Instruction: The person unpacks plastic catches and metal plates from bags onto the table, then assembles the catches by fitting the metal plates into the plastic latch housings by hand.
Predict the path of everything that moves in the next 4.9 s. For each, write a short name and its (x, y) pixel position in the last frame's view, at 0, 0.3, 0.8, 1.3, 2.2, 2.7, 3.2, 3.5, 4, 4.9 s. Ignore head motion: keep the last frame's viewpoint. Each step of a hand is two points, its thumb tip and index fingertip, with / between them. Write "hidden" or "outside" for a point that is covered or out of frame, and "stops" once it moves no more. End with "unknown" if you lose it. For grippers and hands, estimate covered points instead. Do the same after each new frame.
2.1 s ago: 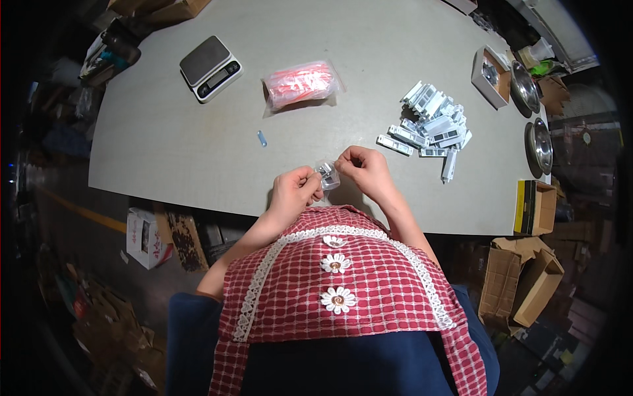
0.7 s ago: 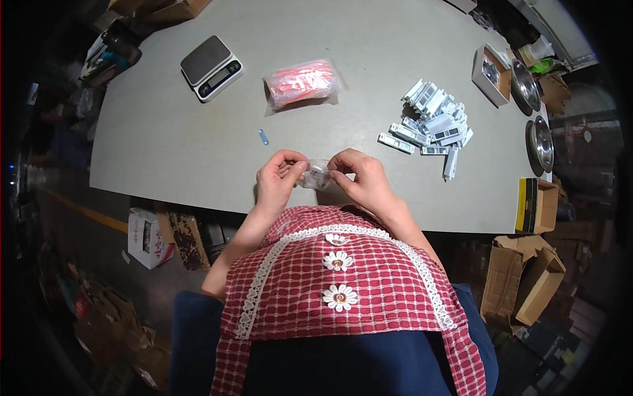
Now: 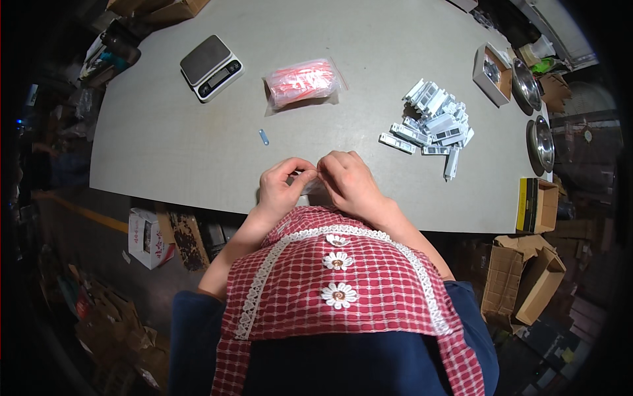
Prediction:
small clear zip bag of parts: (313, 182) (309, 185) (281, 175) (226, 134) (237, 137) stops
small metal plates: (264, 137) (264, 137) (264, 137) (264, 137) hidden hidden (303, 163) (335, 159) (329, 169) (341, 181)
white plastic catch: (398, 144) (398, 144) (398, 144) (398, 143) (370, 150) stops
white plastic catch: hidden hidden hidden hidden (411, 141) (375, 163) (357, 155) (356, 169) (373, 159) (361, 173)
left hand: (312, 172)/(309, 168) (308, 173)/(306, 169) (260, 162)/(258, 159) (260, 136)/(254, 122) (262, 157)/(262, 141) (263, 143)/(258, 142) (295, 144)/(305, 152) (352, 158)/(339, 163) (335, 151)/(336, 160) (358, 184)/(351, 191)
right hand: (323, 177)/(325, 170) (320, 184)/(326, 176) (326, 184)/(331, 178) (401, 158)/(404, 143) (409, 150)/(413, 147) (387, 166)/(382, 153) (371, 161)/(356, 147) (361, 174)/(349, 161) (370, 160)/(365, 154) (361, 171)/(356, 169)

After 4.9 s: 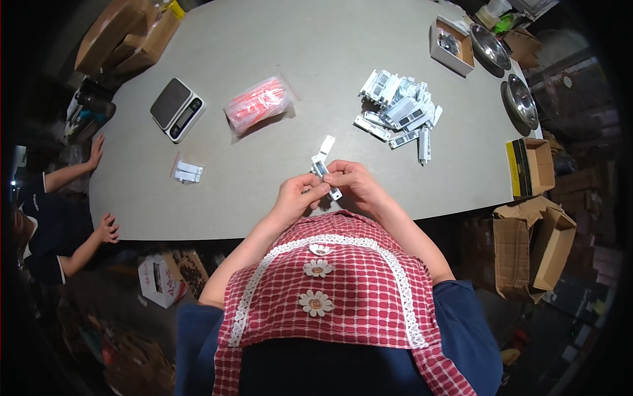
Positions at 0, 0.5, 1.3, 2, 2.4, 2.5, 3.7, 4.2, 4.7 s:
small metal plates: (307, 189) (281, 189) (297, 183) (311, 179) hidden hidden (309, 202) (312, 188) (316, 175)
white plastic catch: (323, 152) (314, 163) (307, 142) stops
white plastic catch: (326, 177) (305, 155) (299, 124) stops
white plastic catch: (373, 128) (373, 128) (328, 168) (346, 163) (341, 165) (337, 167) (291, 145) stops
white plastic catch: (404, 139) (404, 139) (404, 139) (404, 139) (404, 139) (404, 139) (394, 155) (337, 184) (334, 183)
left hand: (327, 188)/(323, 196) (285, 175)/(283, 189) (311, 156)/(314, 165) (309, 167)/(312, 181) (324, 181)/(325, 187) (333, 186)/(328, 190) (318, 186)/(324, 199) (328, 180)/(325, 187) (322, 181)/(318, 185)
right hand: (327, 175)/(323, 175) (323, 152)/(328, 143) (337, 183)/(339, 174) (344, 155)/(336, 160) (341, 156)/(332, 160) (338, 159)/(332, 162) (391, 160)/(400, 158) (335, 195)/(331, 186) (328, 189)/(327, 189)

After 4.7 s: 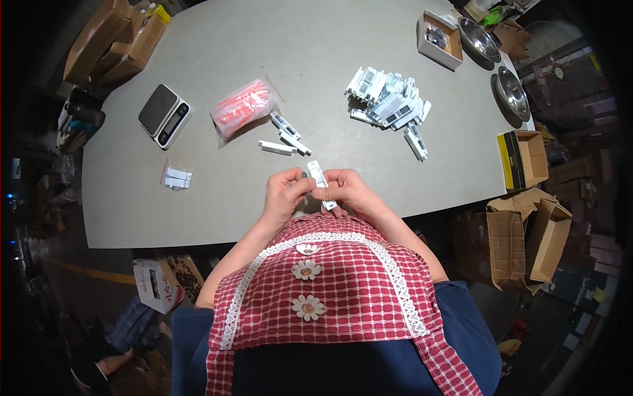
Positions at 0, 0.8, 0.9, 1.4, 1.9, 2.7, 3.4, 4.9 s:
small metal plates: (304, 176) (311, 183) (312, 183) (297, 200) (304, 194) (315, 185) hidden (315, 206)
white plastic catch: (321, 184) (319, 171) (321, 168) (291, 154) stops
white plastic catch: (415, 143) (415, 143) (415, 143) (415, 135) (360, 167) (327, 189) (340, 178) (279, 93)
white plastic catch: hidden hidden hidden (410, 137) (342, 168) (329, 162) stops
left hand: (310, 182)/(306, 187) (325, 190)/(321, 200) (322, 190)/(316, 200) (305, 183)/(309, 188) (318, 174)/(318, 192) (309, 172)/(312, 183) (320, 187)/(323, 192) (313, 218)/(321, 218)
right hand: (316, 190)/(315, 190) (321, 173)/(314, 173) (322, 172)/(319, 168) (401, 141)/(419, 128) (365, 168)/(360, 173) (321, 195)/(317, 190) (338, 177)/(328, 167) (336, 175)/(334, 156)

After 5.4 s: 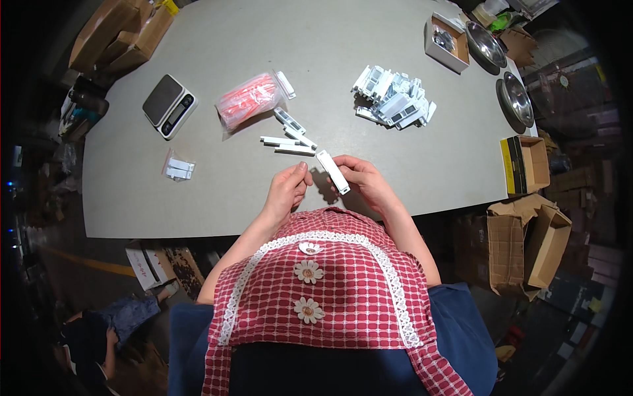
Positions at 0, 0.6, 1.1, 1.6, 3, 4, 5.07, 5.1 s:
white plastic catch: (332, 172) (323, 184) (334, 167) (332, 176) (288, 133) stops
white plastic catch: hidden hidden hidden hidden hidden (345, 161) (357, 174) (357, 173)
left hand: (303, 164)/(307, 185) (308, 168)/(312, 185) (286, 163)/(295, 176) (331, 193)/(324, 194) (304, 173)/(307, 185) (350, 177)/(337, 181) (351, 189)/(344, 181) (350, 188)/(345, 181)
right hand: (338, 169)/(326, 166) (321, 185)/(319, 182) (341, 156)/(332, 159) (333, 168)/(330, 171) (414, 111)/(414, 91) (352, 178)/(342, 142) (359, 164)/(354, 176) (359, 164)/(354, 175)

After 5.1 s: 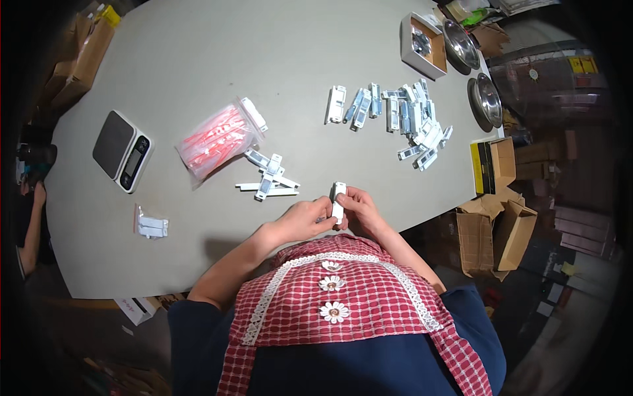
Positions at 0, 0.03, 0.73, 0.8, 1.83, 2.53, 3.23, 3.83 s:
small metal plates: hidden hidden (306, 211) hidden hidden (323, 212) hidden hidden
white plastic catch: (338, 203) (338, 201) (333, 205) (330, 208) (355, 193) (376, 187) (363, 191) (375, 182)
white plastic catch: hidden hidden (323, 207) (321, 210) (344, 194) (363, 188) (363, 184) (363, 181)
left hand: (335, 220)/(327, 211) (334, 219)/(327, 211) (315, 192)/(322, 204) (315, 186)/(322, 202) (336, 187)/(342, 198) (327, 188)/(332, 196) (353, 186)/(353, 192) (357, 189)/(360, 200)
right hand: (340, 193)/(334, 203) (340, 192)/(334, 202) (334, 204)/(326, 193) (330, 209)/(323, 196) (351, 202)/(349, 186) (376, 173)/(358, 173) (360, 183)/(346, 175) (377, 161)/(365, 164)

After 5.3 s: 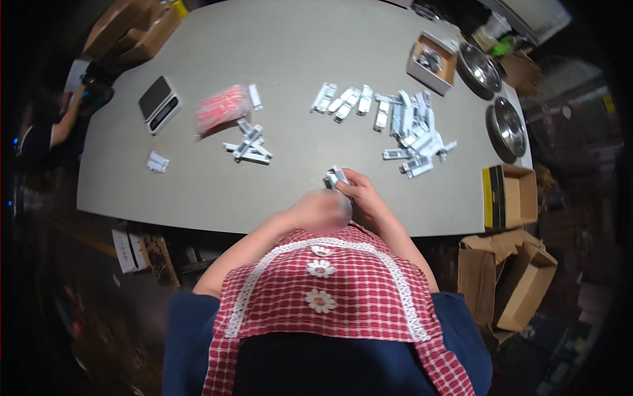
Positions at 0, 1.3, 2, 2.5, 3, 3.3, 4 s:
small metal plates: hidden (309, 195) (322, 183) (302, 178) (311, 187) (317, 192) (330, 203)
white plastic catch: (340, 180) (276, 146) stops
white plastic catch: (332, 181) (339, 169) (345, 201) (360, 170) (348, 173) (345, 177) (300, 151)
white plastic catch: hidden (345, 163) (357, 169) stops
left hand: (341, 212)/(338, 212) (320, 178)/(324, 184) (341, 181)/(330, 188) (316, 159)/(318, 168) (352, 192)/(350, 206) (349, 200)/(344, 214) (338, 217)/(345, 221)
right hand: (339, 183)/(333, 177) (351, 178)/(353, 169) (349, 200)/(339, 196) (366, 174)/(355, 177) (353, 180)/(346, 179) (348, 187)/(345, 186) (346, 178)/(355, 158)

